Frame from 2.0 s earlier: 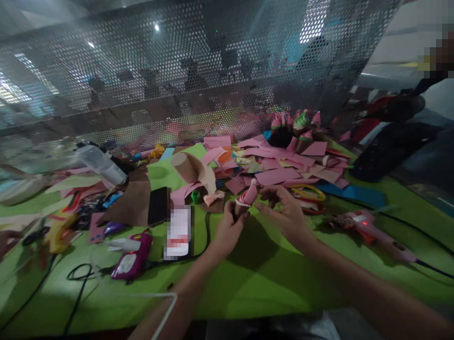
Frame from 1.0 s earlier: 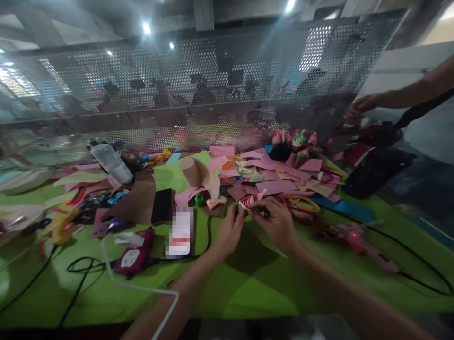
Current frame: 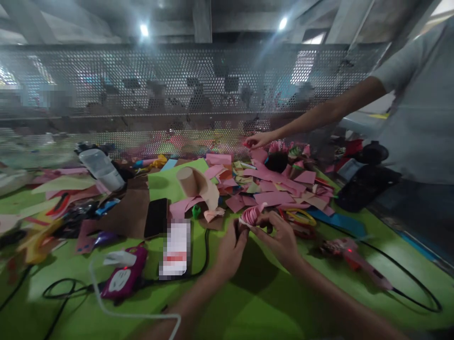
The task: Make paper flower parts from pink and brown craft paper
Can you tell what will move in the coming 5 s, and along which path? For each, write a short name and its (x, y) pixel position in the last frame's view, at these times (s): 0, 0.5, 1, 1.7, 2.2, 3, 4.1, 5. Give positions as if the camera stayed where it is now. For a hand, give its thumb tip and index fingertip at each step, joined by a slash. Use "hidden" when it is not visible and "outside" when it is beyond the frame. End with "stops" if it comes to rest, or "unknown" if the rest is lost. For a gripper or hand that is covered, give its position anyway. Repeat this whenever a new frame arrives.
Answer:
left hand: (245, 229)/(244, 223) (248, 235)/(245, 227) (249, 236)/(245, 225) (247, 225)/(248, 230) (248, 225)/(249, 219) (251, 229)/(250, 216) (252, 236)/(243, 213) (251, 230)/(241, 218)
right hand: (252, 226)/(256, 228) (252, 227)/(258, 230) (252, 229)/(259, 230) (254, 231)/(260, 230) (252, 233)/(258, 228) (256, 228)/(261, 231) (255, 226)/(263, 231) (258, 234)/(256, 231)

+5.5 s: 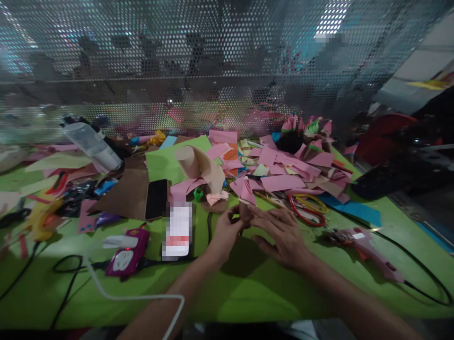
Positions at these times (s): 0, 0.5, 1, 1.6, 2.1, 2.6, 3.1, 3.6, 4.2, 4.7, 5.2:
right hand: (254, 235)/(249, 226) (252, 234)/(249, 226) (255, 231)/(252, 223) (259, 230)/(254, 223) (255, 232)/(251, 225) (254, 233)/(250, 225) (256, 231)/(252, 224) (259, 229)/(255, 221) (261, 228)/(257, 220) (256, 230)/(252, 223) (255, 230)/(250, 223)

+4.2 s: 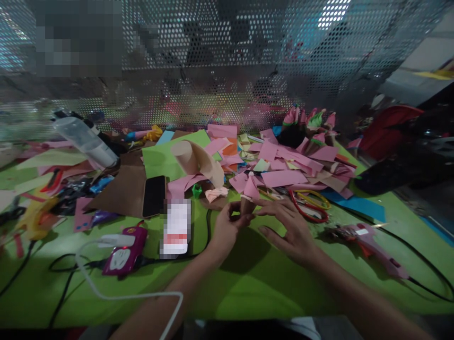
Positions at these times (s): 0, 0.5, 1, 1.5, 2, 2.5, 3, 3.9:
left hand: (257, 214)/(246, 206) (255, 215)/(245, 208) (253, 214)/(244, 209) (250, 215)/(243, 210) (247, 216)/(243, 207) (247, 217)/(246, 204) (247, 213)/(239, 204) (247, 213)/(245, 207)
right hand: (261, 225)/(257, 217) (256, 227)/(251, 220) (254, 227)/(250, 219) (254, 227)/(249, 218) (253, 227)/(248, 217) (255, 224)/(248, 219) (250, 233)/(242, 226) (251, 229)/(244, 220)

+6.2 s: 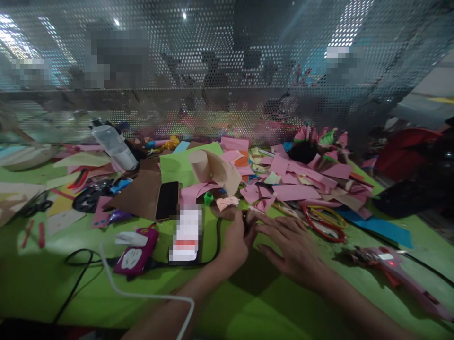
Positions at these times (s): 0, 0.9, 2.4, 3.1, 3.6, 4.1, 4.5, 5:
right hand: (264, 242)/(255, 232) (265, 239)/(253, 226) (265, 240)/(255, 228) (264, 240)/(255, 228) (265, 240)/(254, 228) (265, 240)/(255, 227) (265, 239)/(256, 226) (269, 236)/(261, 224)

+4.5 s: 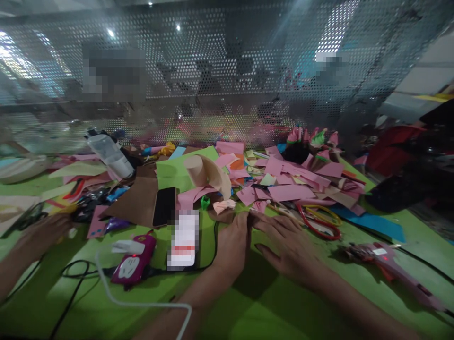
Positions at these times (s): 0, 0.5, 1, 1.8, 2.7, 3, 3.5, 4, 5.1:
left hand: (242, 228)/(248, 216) (244, 227)/(244, 216) (247, 222)/(243, 216) (248, 213)/(251, 209) (247, 210)/(253, 225) (248, 211)/(254, 223) (247, 210)/(246, 229) (244, 209)/(244, 229) (243, 208)/(243, 232)

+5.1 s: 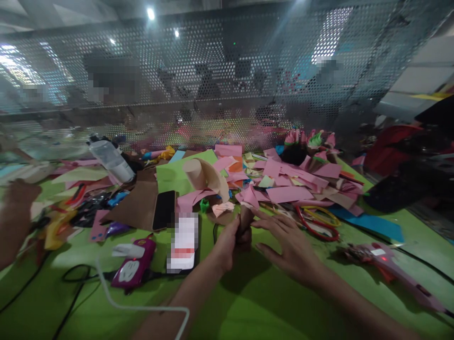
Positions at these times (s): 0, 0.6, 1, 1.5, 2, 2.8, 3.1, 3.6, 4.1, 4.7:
right hand: (261, 240)/(252, 228) (262, 240)/(253, 228) (260, 241)/(251, 228) (260, 243)/(250, 232) (260, 242)/(250, 230) (256, 251)/(242, 236) (258, 246)/(246, 231) stops

